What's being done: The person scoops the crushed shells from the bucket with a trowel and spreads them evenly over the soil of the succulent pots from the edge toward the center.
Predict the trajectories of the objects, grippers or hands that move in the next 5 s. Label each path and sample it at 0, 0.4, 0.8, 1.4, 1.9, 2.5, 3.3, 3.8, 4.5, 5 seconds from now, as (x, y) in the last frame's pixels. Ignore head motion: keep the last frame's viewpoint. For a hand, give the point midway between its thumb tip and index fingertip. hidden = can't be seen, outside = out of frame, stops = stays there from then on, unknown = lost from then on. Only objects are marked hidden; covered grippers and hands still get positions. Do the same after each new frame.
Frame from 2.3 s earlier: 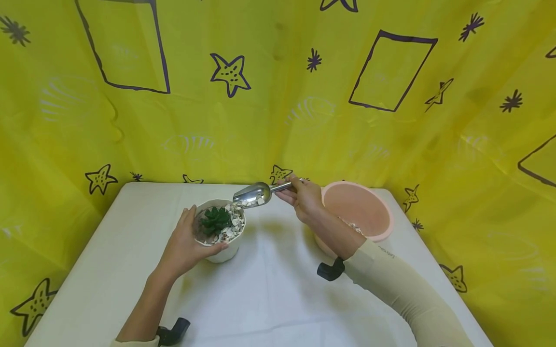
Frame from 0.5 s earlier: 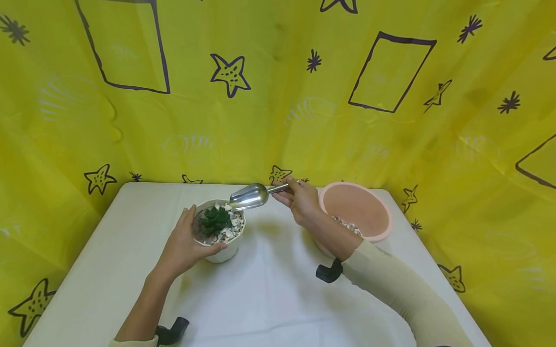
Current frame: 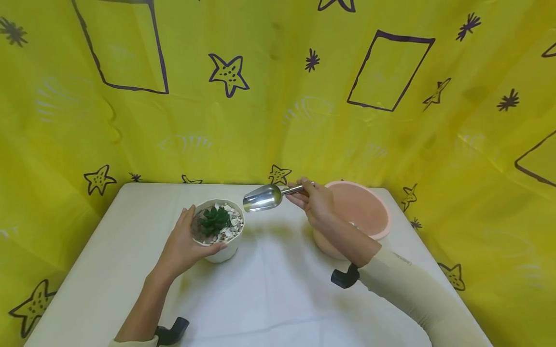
metal scoop trowel: (268, 197) (294, 198) (322, 195) (363, 192) (370, 196) (364, 196) (357, 200) (350, 201) (346, 207) (349, 209)
left hand: (212, 225) (213, 225) (213, 224) (237, 215) (277, 217) (311, 219) (331, 215) (336, 214) unknown
right hand: (304, 181) (332, 184) (366, 183) (408, 184) (411, 186) (399, 182) (377, 182) (360, 187) (350, 197) (352, 196)

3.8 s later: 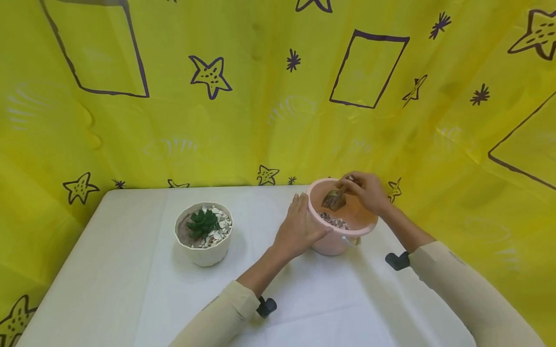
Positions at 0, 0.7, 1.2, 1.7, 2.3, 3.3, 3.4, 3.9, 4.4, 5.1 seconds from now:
metal scoop trowel: (336, 198) (332, 204) (335, 206) (337, 207) (340, 210) (349, 215) (349, 216) (349, 219) (347, 220) (343, 220)
right hand: (345, 183) (336, 194) (337, 192) (340, 191) (342, 190) (355, 196) (356, 197) (357, 200) (355, 202) (351, 203)

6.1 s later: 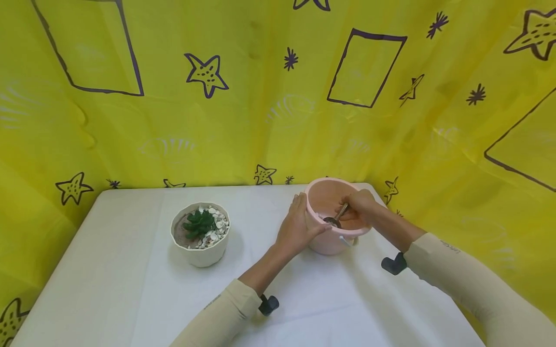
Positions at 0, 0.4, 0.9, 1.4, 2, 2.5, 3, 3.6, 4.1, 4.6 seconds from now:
metal scoop trowel: (334, 219) (334, 220) (330, 217) (330, 218) (330, 215) (329, 214) (332, 211) (332, 205) (332, 204) (335, 199)
right hand: (346, 203) (346, 202) (344, 201) (345, 200) (345, 199) (346, 196) (351, 192) (357, 188) (360, 188) (365, 187)

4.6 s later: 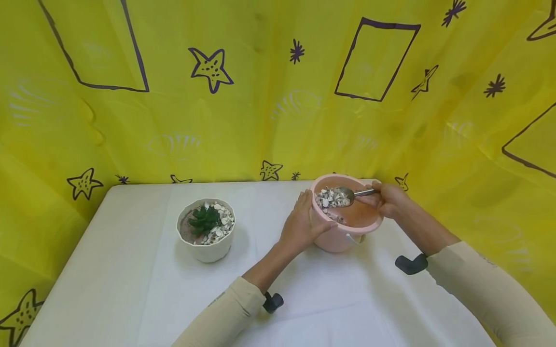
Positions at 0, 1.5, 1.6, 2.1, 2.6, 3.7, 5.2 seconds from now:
metal scoop trowel: (341, 197) (347, 192) (349, 191) (357, 186) (358, 186) (341, 176) (272, 178)
right hand: (373, 184) (382, 184) (383, 184) (389, 185) (390, 186) (371, 172) (302, 168)

